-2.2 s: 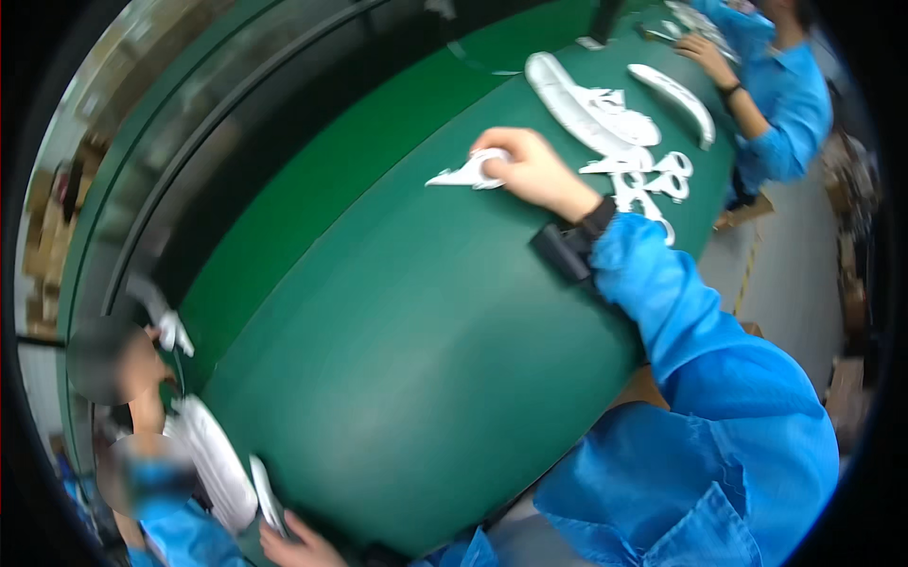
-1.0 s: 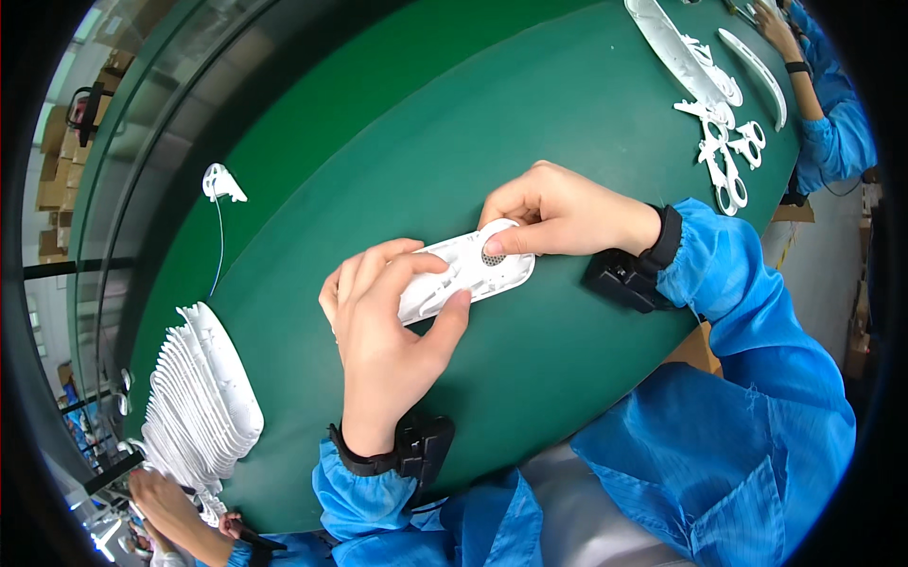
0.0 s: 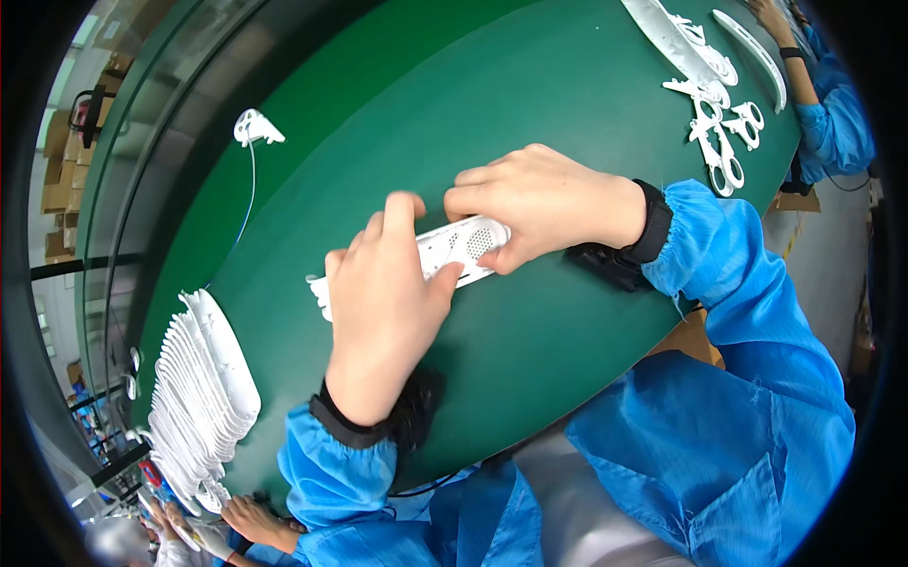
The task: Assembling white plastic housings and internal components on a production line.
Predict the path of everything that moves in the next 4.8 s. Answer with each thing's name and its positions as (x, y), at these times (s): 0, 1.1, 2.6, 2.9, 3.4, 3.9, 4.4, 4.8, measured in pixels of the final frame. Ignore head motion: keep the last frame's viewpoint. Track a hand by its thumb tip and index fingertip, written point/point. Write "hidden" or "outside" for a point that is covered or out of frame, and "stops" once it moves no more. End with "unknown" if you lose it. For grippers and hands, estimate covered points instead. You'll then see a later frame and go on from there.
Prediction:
white curved housing with grille: (423, 258) (367, 9) (122, 248) stops
white curved housing with grille: (672, 43) (672, 43) (620, 22) (606, 15) (151, 461) (179, 410) (183, 398) (174, 403)
left hand: (447, 265)/(424, 252) (334, 270)/(327, 261) (297, 319)/(294, 318) (294, 320)/(291, 319) (306, 322)/(291, 281) (329, 351)/(335, 326) (334, 348)/(339, 332) (328, 336)/(335, 320)
right hand: (492, 255)/(472, 218) (474, 22)/(489, 25) (602, 0)/(629, 5) outside (254, 222)/(260, 190) (195, 322)/(203, 302) (199, 324)/(206, 298) (207, 303)/(220, 283)

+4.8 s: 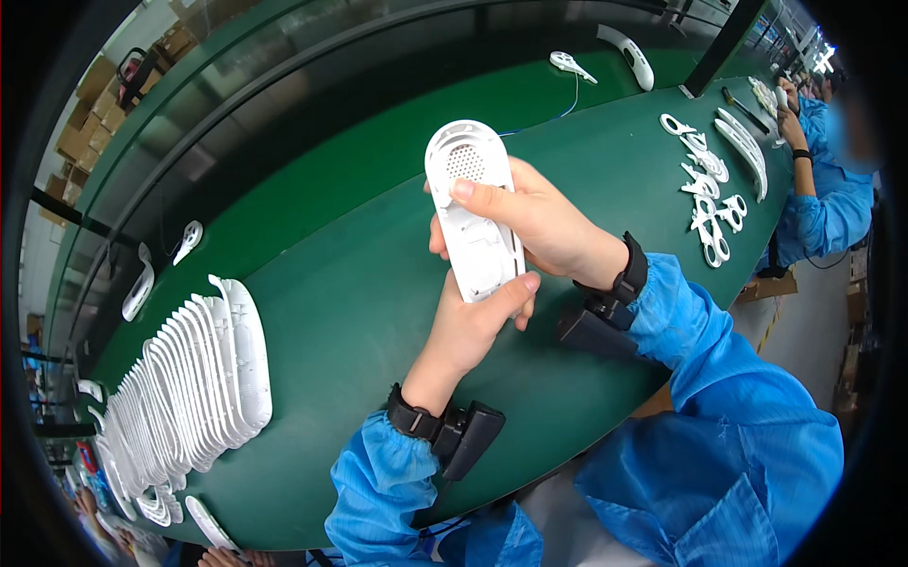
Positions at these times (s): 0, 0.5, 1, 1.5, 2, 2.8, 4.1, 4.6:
white curved housing with grille: (475, 215) (453, 107) (643, 73) stops
white plastic ring bracket: hidden hidden hidden (709, 192) (704, 159) (466, 225) (465, 227) (471, 220)
white curved housing with grille: (140, 285) (140, 285) (140, 285) (140, 285) (140, 285) (181, 168) (276, 322) (276, 322)
white curved housing with grille: (210, 523) (210, 523) (210, 523) (210, 523) (210, 523) (210, 523) (210, 523) (400, 351)
left hand: (530, 276)/(528, 268) (387, 238)/(368, 222) (408, 248)/(397, 231) (326, 231)/(317, 220) (280, 199)/(265, 193) (201, 194)/(182, 180) (306, 432)/(265, 415) (413, 379)/(370, 352)
right hand: (447, 185)/(428, 191) (501, 90)/(492, 103) (659, 134)/(652, 144) (720, 220)/(709, 201) (705, 186)/(703, 178) (483, 230)/(484, 235) (486, 232)/(488, 231) (490, 229)/(490, 225)

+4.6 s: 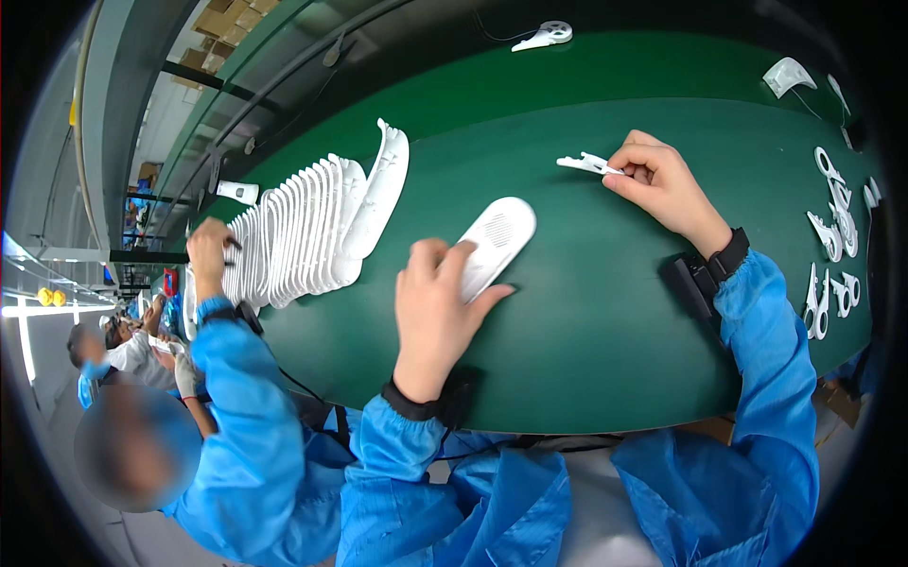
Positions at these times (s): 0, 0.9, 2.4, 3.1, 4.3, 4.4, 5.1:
white plastic ring bracket: (596, 164) (603, 162) (632, 202) (567, 228) hidden hidden hidden
white curved housing with grille: (380, 191) (365, 208) (365, 219) stops
white curved housing with grille: (482, 255) (499, 259) (515, 204) (530, 208) (588, 70) (590, 42) (635, 41)
left hand: (488, 287)/(460, 248) (355, 209)/(328, 203) (528, 214)/(515, 204) (544, 243)/(533, 238) (455, 195)/(451, 187) (469, 200)/(465, 197) (478, 211)/(471, 175)
right hand: (609, 179)/(611, 176) (613, 185)/(619, 181) (635, 190)/(634, 180) (584, 230)/(563, 194) (630, 94)/(636, 95) (636, 84)/(638, 83) (833, 241)/(838, 222)

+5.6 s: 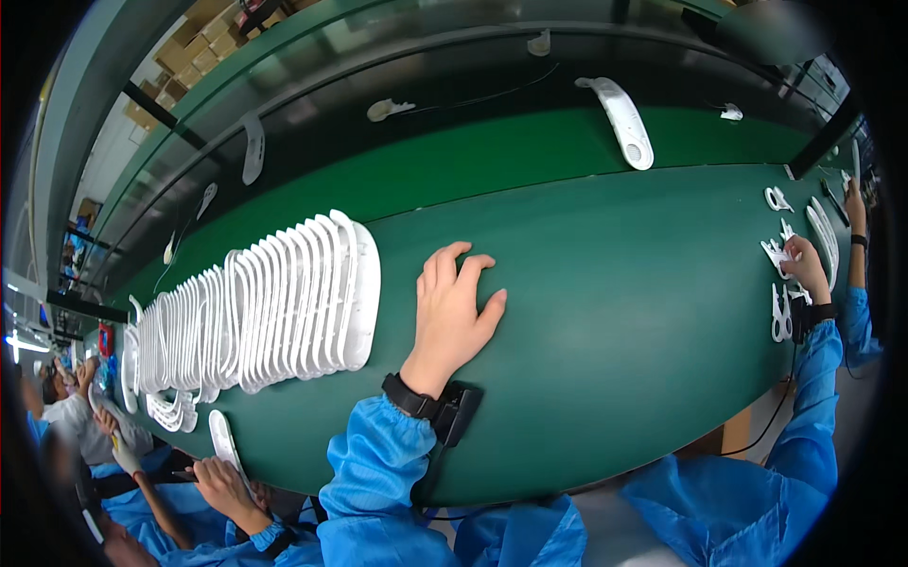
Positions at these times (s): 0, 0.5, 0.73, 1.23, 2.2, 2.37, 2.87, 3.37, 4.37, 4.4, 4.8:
white plastic ring bracket: (777, 257) (772, 218) (723, 208) (635, 223) (628, 216) (619, 216) (644, 202) (612, 261) (628, 232) (628, 233) (623, 238)
white curved housing with grille: (254, 147) (254, 147) (254, 147) (254, 147) (333, 103) (281, 117) (575, 272) (553, 273) (541, 319) (530, 314) (247, 462)
left hand: (497, 294)/(488, 263) (479, 289)/(473, 267) (467, 278)/(455, 245) (379, 139)/(343, 113) (281, 109)/(257, 110) (239, 63)/(222, 69) (607, 291)/(603, 230) (573, 275)/(565, 253) (547, 327)/(582, 280) (541, 330)/(579, 284) (548, 418)/(573, 383)
right hand: (786, 269)/(788, 252) (776, 223)/(778, 223) (717, 199)/(714, 200) (635, 225)/(636, 221) (638, 219)/(633, 214) (635, 218)/(628, 211) (642, 200)/(636, 201) (606, 258)/(606, 260) (627, 215)/(625, 232) (627, 215)/(625, 232) (621, 221)/(616, 234)

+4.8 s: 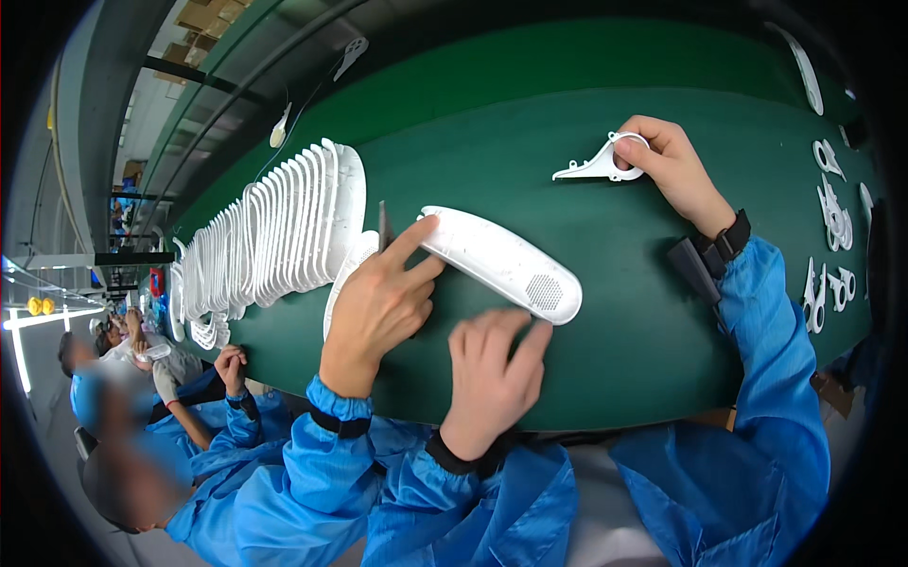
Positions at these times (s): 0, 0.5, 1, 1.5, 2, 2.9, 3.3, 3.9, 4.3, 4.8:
white plastic ring bracket: (603, 162) (603, 163) (570, 207) (553, 234) (554, 248) hidden hidden hidden hidden hidden
white curved housing with grille: (348, 276) (348, 276) (501, 265) (542, 219) (540, 225) (534, 231) (531, 238) (504, 44) (642, 20) (642, 20)
left hand: (517, 351)/(542, 319) (384, 363)/(333, 353) (458, 296)/(452, 234) (528, 253)/(531, 217) (534, 263)/(524, 254) (536, 251)/(531, 217) (549, 262)/(536, 210) (527, 66)/(489, 14) (594, 223)/(579, 202) (602, 231)/(586, 233)
right hand: (614, 143)/(613, 158) (616, 145)/(615, 159) (582, 194)/(581, 197) (569, 236)/(582, 238) (576, 256)/(578, 231) (553, 238)/(576, 226) (594, 246)/(600, 221) (651, 171)/(645, 162) (644, 171)/(640, 167) (821, 270)/(830, 243)

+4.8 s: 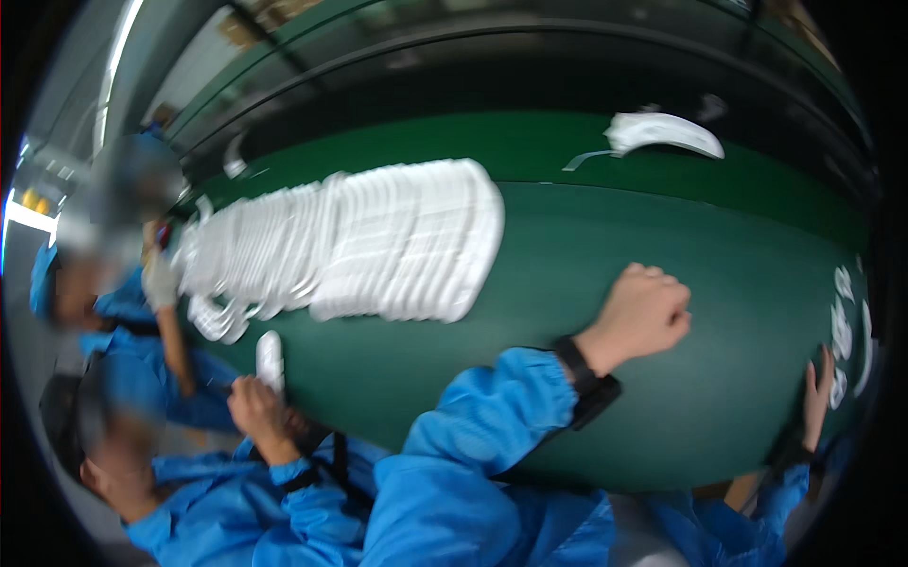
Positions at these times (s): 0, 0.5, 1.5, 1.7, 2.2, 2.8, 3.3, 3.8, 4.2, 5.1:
white curved housing with grille: (271, 369) (271, 369) (271, 369) (271, 369) (271, 369) (271, 369) (271, 369) (271, 369) (271, 369) (544, 309)
white plastic ring bracket: hidden (821, 361) (774, 292) (710, 257) (713, 308) (713, 308) (713, 308) (710, 305) (723, 263) (723, 265)
left hand: (684, 317)/(672, 317) (661, 309)/(652, 308) (658, 309)/(649, 309) (658, 305)/(652, 306) (641, 309)/(644, 302) (662, 310)/(659, 308) (662, 307)/(660, 305) (658, 305)/(654, 305) (656, 312)/(653, 310) (574, 328)/(571, 281)
right hand: (813, 369)/(824, 348) (815, 367)/(827, 345) (774, 307)/(778, 289) (720, 267)/(716, 262) (690, 274)/(696, 278) (708, 272)/(707, 264) (710, 267)/(712, 274) (713, 317)/(729, 281) (725, 264)/(739, 271) (718, 263)/(721, 266)

